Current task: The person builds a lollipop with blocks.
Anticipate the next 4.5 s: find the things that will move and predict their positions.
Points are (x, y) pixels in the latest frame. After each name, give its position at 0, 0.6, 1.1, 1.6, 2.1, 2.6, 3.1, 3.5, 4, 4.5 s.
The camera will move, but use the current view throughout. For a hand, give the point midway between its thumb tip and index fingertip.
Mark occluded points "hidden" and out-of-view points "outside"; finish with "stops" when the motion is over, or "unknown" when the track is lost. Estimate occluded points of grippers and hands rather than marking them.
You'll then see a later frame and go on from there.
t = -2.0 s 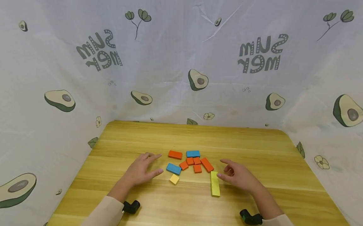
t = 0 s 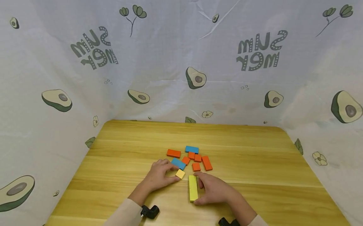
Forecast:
small yellow square block: (180, 174) (179, 174) (181, 169) (187, 168) stops
left hand: (186, 176) (185, 177) (187, 172) (192, 167) (194, 168) (194, 168) (196, 173) stops
right hand: (200, 190) (196, 186) (196, 187) (196, 186) (197, 187) (197, 187) (197, 187) (205, 174) (216, 170) (220, 169)

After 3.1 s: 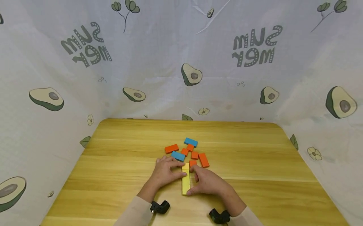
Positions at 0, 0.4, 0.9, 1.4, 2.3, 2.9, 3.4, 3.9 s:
orange rectangular block: (204, 160) (204, 160) (204, 160) (207, 159) (198, 168) (185, 162) (184, 161) (185, 159)
small orange square block: (193, 163) (193, 163) (193, 163) (193, 163) (194, 160) (194, 155) (194, 153) (195, 151)
small orange square block: (195, 155) (195, 155) (195, 155) (195, 155) (195, 154) (196, 149) stops
right hand: (194, 184) (201, 171) (212, 167) (217, 165) (210, 170) (199, 166) (196, 163) (196, 163)

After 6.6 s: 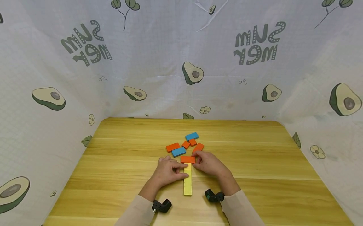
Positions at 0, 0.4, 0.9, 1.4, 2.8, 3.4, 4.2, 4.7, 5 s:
small orange square block: (196, 150) (196, 150) (197, 151) (197, 151) (184, 153) stops
right hand: (199, 163) (199, 163) (206, 156) (205, 155) (193, 155) (192, 154) (193, 153) (208, 141) (208, 145)

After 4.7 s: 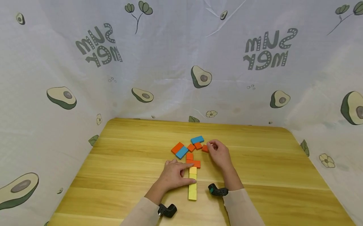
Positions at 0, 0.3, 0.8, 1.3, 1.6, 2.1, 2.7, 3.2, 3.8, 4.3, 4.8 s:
small orange square block: (205, 148) (205, 148) (206, 149) (201, 155) (198, 155) stops
right hand: (214, 145) (214, 149) (214, 152) (208, 157) (206, 158) (207, 157) (205, 157) (205, 158) (207, 155) (208, 142) (205, 140)

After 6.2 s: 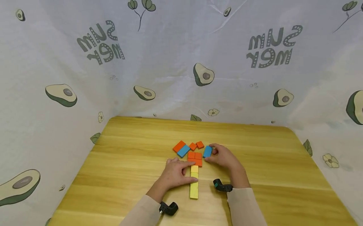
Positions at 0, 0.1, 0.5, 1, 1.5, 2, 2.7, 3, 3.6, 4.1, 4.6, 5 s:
left hand: (204, 173) (204, 173) (204, 173) (204, 171) (188, 151) (190, 150) stops

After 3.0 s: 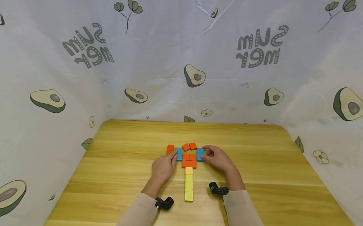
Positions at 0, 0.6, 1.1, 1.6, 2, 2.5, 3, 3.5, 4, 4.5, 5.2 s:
right hand: (208, 153) (207, 154) (208, 154) (208, 155) (207, 155) (204, 148) (200, 146) (200, 144) (193, 149) stops

